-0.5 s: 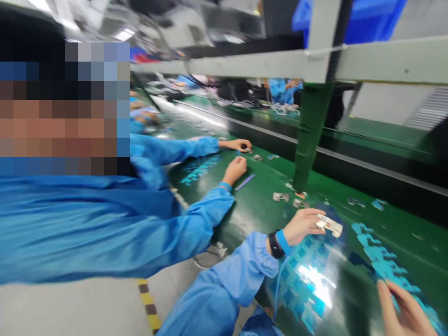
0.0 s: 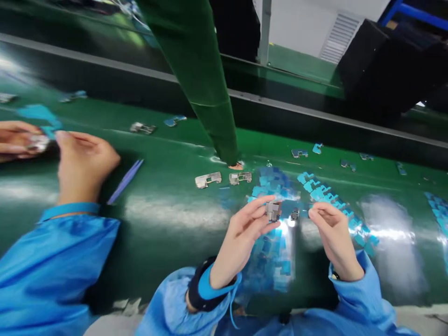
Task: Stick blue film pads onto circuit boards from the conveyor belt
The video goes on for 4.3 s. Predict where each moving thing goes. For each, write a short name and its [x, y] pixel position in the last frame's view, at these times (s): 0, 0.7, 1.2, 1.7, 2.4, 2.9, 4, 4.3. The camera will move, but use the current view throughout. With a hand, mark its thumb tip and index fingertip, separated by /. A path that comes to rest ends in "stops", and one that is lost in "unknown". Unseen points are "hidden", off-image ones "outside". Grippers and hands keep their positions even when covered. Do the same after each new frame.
circuit board with metal shields: [281, 212] [268, 203] [271, 209] [271, 208] [271, 207] [271, 207] [277, 202] [279, 207]
blue film pad: [294, 206] [284, 201] [270, 208] [271, 208] [270, 207] [270, 207] [277, 203] [279, 207]
left hand: [272, 216]/[275, 198] [259, 227]/[265, 205] [269, 234]/[268, 207] [270, 232]/[268, 208] [271, 230]/[268, 207] [270, 231]/[268, 208] [276, 222]/[270, 212] [274, 222]/[265, 223]
right hand: [308, 213]/[310, 210] [305, 210]/[309, 211] [298, 220]/[302, 219] [297, 222]/[302, 220] [296, 221]/[300, 220] [297, 219]/[301, 219] [295, 218]/[299, 218] [292, 223]/[294, 222]

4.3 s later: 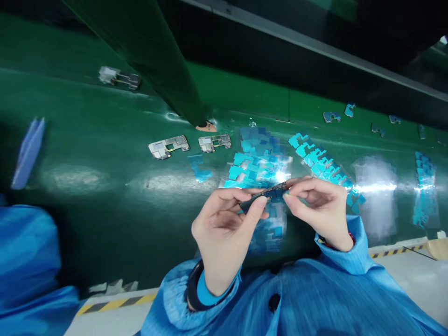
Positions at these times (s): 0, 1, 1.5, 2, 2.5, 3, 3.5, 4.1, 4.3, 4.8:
circuit board with metal shields: [267, 196] hidden [297, 115] [338, 116] stops
blue film pad: hidden hidden [302, 113] [348, 117] stops
blue film pad: hidden hidden hidden hidden [285, 192] [256, 218] [252, 218] [270, 214] [259, 218] [265, 207]
left hand: [261, 200]/[249, 204] [268, 200]/[247, 207] [227, 206]/[218, 182] [232, 218]/[229, 204] [248, 215]/[248, 201] [254, 211]/[253, 205] [252, 210]/[248, 208] [244, 238]/[240, 220] [245, 235]/[245, 226] [248, 211]/[246, 212]
right hand: [284, 201]/[287, 200] [290, 194]/[287, 194] [302, 113]/[300, 128] [266, 212]/[263, 192] [280, 203]/[275, 184] [267, 223]/[259, 212] [263, 223]/[254, 218] [284, 216]/[280, 214] [268, 221]/[263, 222] [278, 205]/[278, 207]

